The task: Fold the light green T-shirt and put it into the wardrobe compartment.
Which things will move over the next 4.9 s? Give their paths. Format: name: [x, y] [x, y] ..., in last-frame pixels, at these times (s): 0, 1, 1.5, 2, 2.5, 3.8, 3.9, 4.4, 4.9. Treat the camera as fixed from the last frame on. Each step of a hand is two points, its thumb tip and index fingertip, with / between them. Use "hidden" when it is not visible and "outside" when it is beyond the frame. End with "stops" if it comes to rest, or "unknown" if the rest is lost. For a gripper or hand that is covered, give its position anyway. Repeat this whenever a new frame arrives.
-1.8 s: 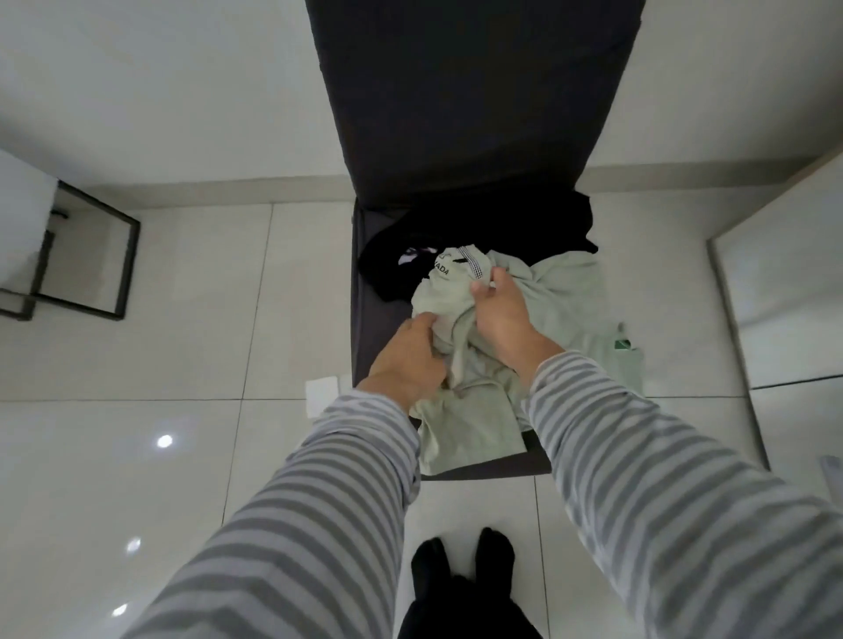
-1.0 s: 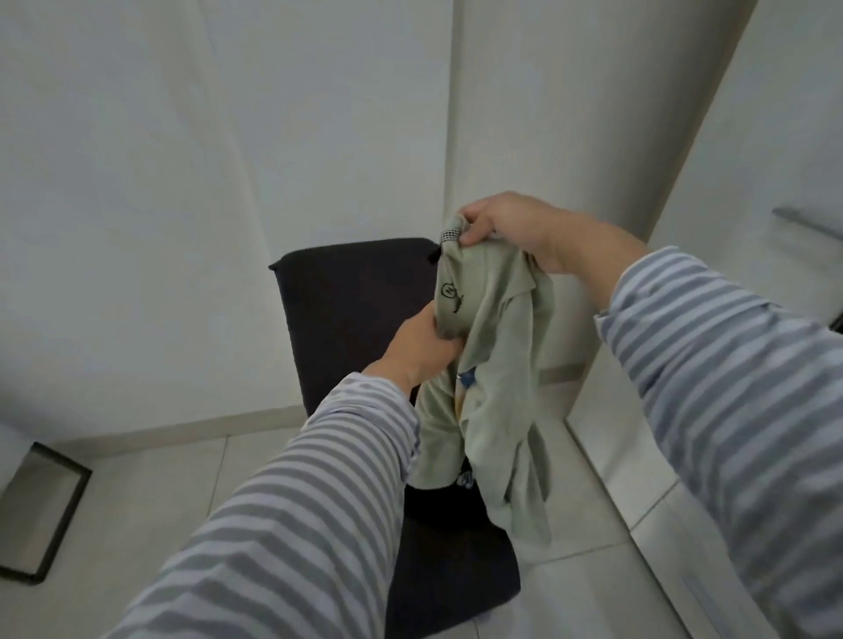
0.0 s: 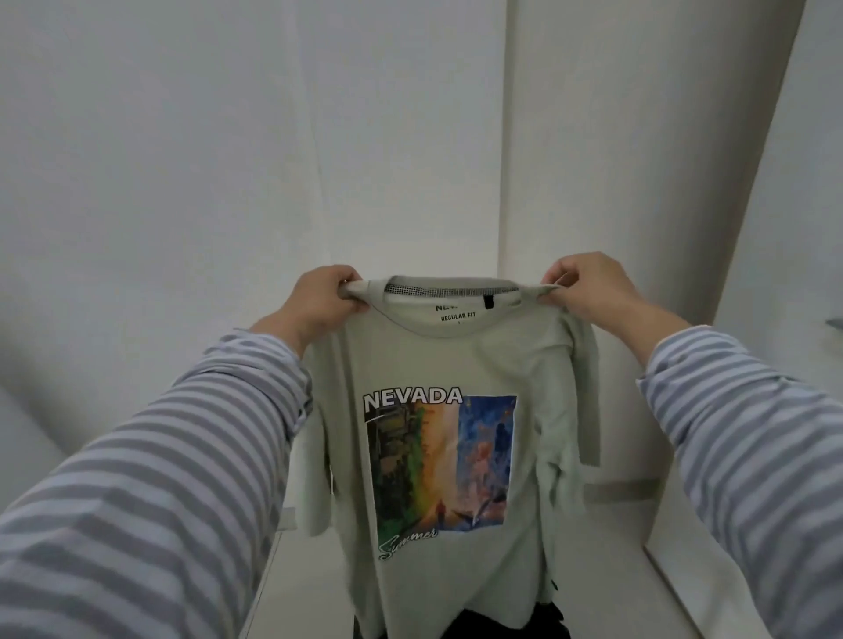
light green Nevada T-shirt: [448, 441] [452, 428] [439, 435] [439, 435] [424, 420] outside outside outside outside
left hand: [363, 304]/[360, 295] [368, 282]/[375, 283] [382, 270]/[391, 268] [380, 294]/[386, 292] [372, 323]/[384, 316] [413, 618]/outside [411, 593]/[400, 613] [409, 560]/[406, 564] [409, 560]/[394, 552]
right hand: [540, 299]/[542, 290] [560, 293]/[545, 291] [519, 282]/[503, 276] [492, 292]/[478, 288] [489, 315]/[466, 318] [526, 631]/[509, 636] [515, 602]/[502, 606] [489, 549]/[481, 551] [480, 551]/[483, 537]

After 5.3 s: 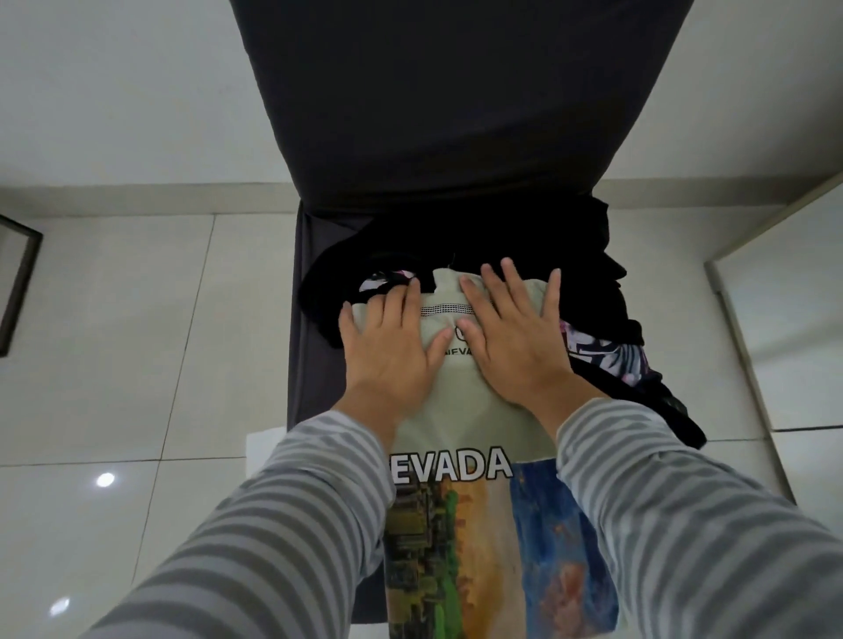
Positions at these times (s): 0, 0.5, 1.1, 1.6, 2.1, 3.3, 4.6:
light green Nevada T-shirt: [481, 441] [475, 447] [545, 373] hidden hidden hidden hidden
left hand: [448, 323]/[411, 276] [431, 306]/[420, 290] [480, 467]/[462, 437] unknown
right hand: [463, 319]/[470, 283] [443, 326]/[428, 275] [565, 145]/[574, 136] unknown

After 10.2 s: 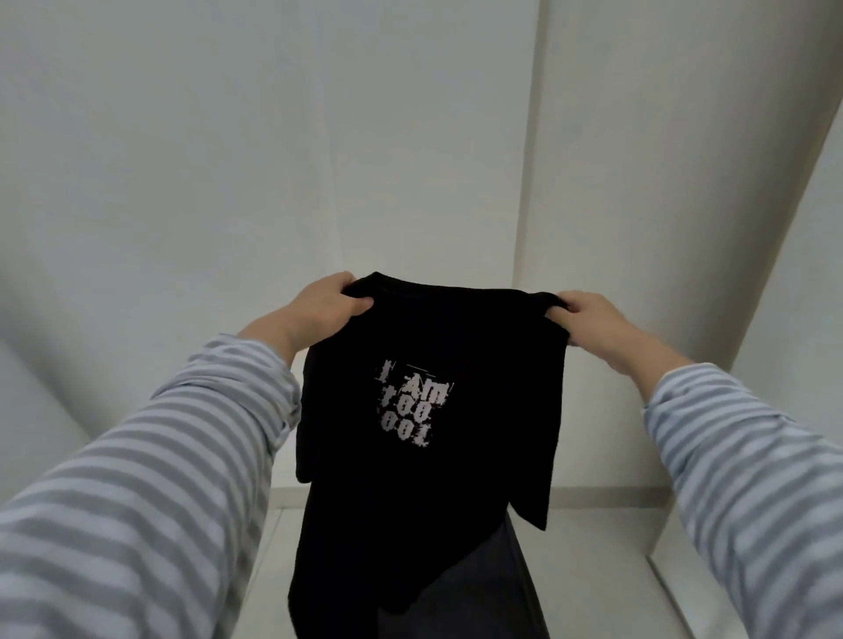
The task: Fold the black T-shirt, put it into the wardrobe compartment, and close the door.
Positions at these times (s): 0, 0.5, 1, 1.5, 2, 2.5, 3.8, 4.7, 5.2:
black printed T-shirt: [428, 428] [451, 455] [451, 446] [440, 415] [441, 446] [437, 412] outside outside outside
left hand: [372, 299]/[364, 302] [356, 332]/[345, 330] [340, 297]/[352, 303] [352, 270]/[369, 271] [376, 302]/[383, 299] [388, 295]/[393, 289] [384, 621]/outside [387, 576]/[377, 585] [410, 583]/[401, 565]
right hand: [544, 308]/[540, 322] [536, 304]/[528, 306] [550, 304]/[555, 309] [542, 298]/[527, 300] [488, 319]/[485, 311] [488, 269]/[466, 294] outside [483, 573]/[490, 565] [410, 611]/[422, 607]

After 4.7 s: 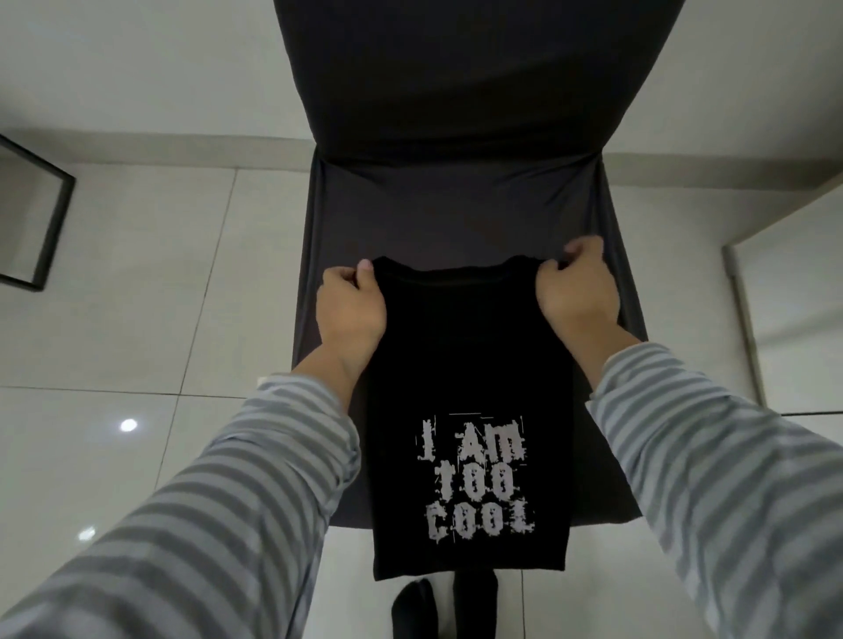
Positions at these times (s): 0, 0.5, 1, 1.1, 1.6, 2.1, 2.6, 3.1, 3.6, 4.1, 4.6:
black printed T-shirt: [468, 408] [465, 415] [661, 279] outside hidden hidden hidden hidden hidden hidden hidden
left hand: [366, 259]/[352, 270] [409, 275]/[392, 242] [423, 451]/[421, 429] [434, 292]/[430, 281] unknown
right hand: [551, 261]/[563, 250] [409, 321]/[433, 310] outside unknown

